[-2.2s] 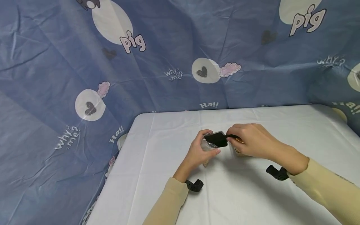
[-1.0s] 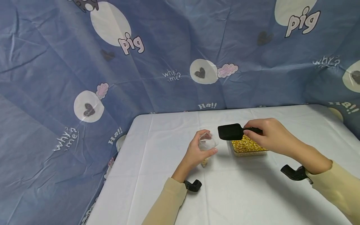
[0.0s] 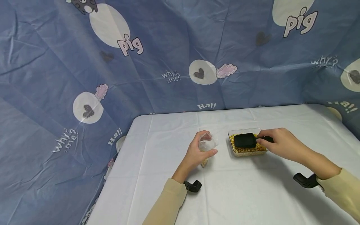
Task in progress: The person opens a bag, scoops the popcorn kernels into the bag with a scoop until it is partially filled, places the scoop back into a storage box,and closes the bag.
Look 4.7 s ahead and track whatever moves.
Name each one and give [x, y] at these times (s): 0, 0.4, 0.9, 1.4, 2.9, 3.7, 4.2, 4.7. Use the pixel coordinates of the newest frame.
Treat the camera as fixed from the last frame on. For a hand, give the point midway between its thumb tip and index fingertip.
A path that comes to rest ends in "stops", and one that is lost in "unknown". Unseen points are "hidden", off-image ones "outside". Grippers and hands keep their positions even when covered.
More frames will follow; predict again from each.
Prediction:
black plastic scoop: [250, 140] [254, 141] [260, 140] [265, 139] [263, 138] [261, 141] stops
right hand: [252, 141] [257, 142] [263, 141] [270, 140] [263, 140] [260, 143] stops

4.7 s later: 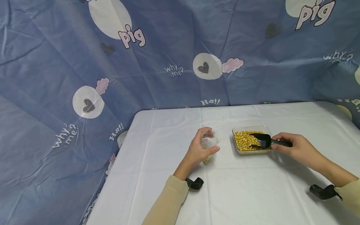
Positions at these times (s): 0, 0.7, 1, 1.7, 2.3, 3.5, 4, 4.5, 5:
black plastic scoop: [267, 141] [268, 137] [268, 135] [268, 131] [262, 129] [242, 132] [233, 136] [226, 138] [222, 138]
right hand: [267, 144] [270, 141] [271, 139] [271, 134] [265, 133] [244, 134] [236, 137] [229, 139] [224, 140]

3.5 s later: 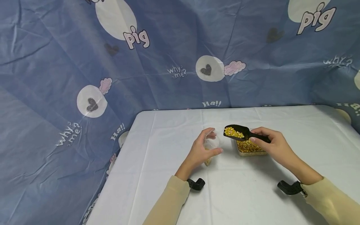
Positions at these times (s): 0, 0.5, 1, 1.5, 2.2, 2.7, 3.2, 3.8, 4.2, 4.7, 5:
black plastic scoop: [244, 134] [235, 137] [228, 139] [224, 139] [224, 140] [227, 140] [228, 140] [239, 131] [250, 127] [261, 129] [265, 132]
right hand: [246, 135] [238, 139] [231, 140] [226, 141] [227, 141] [229, 141] [233, 140] [243, 133] [255, 129] [264, 129] [267, 133]

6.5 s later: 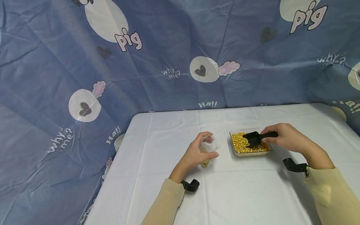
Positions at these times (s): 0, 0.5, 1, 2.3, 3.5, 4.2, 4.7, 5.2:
black plastic scoop: [257, 138] [254, 139] [256, 137] [256, 132] [244, 134] [236, 139] [232, 141] [229, 143]
right hand: [257, 138] [252, 141] [256, 137] [260, 132] [246, 134] [239, 139] [235, 141] [231, 144]

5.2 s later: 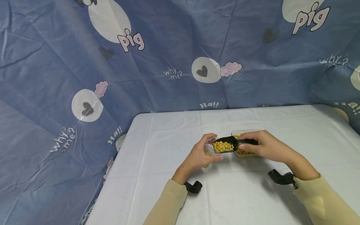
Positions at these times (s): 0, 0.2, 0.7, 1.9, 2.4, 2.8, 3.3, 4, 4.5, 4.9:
black plastic scoop: [231, 144] [230, 145] [227, 146] [224, 147] [223, 145] [222, 145] [222, 143] [229, 137] [238, 131] [245, 128]
right hand: [233, 145] [232, 146] [229, 146] [229, 148] [229, 145] [227, 144] [228, 143] [234, 138] [242, 133] [250, 130]

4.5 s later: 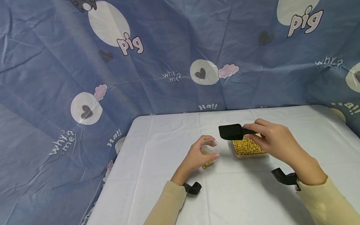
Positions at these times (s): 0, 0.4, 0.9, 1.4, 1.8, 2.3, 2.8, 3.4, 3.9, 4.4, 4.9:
black plastic scoop: [236, 132] [243, 129] [250, 129] [253, 134] [256, 136] [262, 137] [267, 136] [263, 139] stops
right hand: [240, 133] [248, 131] [252, 131] [255, 135] [258, 137] [263, 137] [268, 137] [263, 139] [260, 139] stops

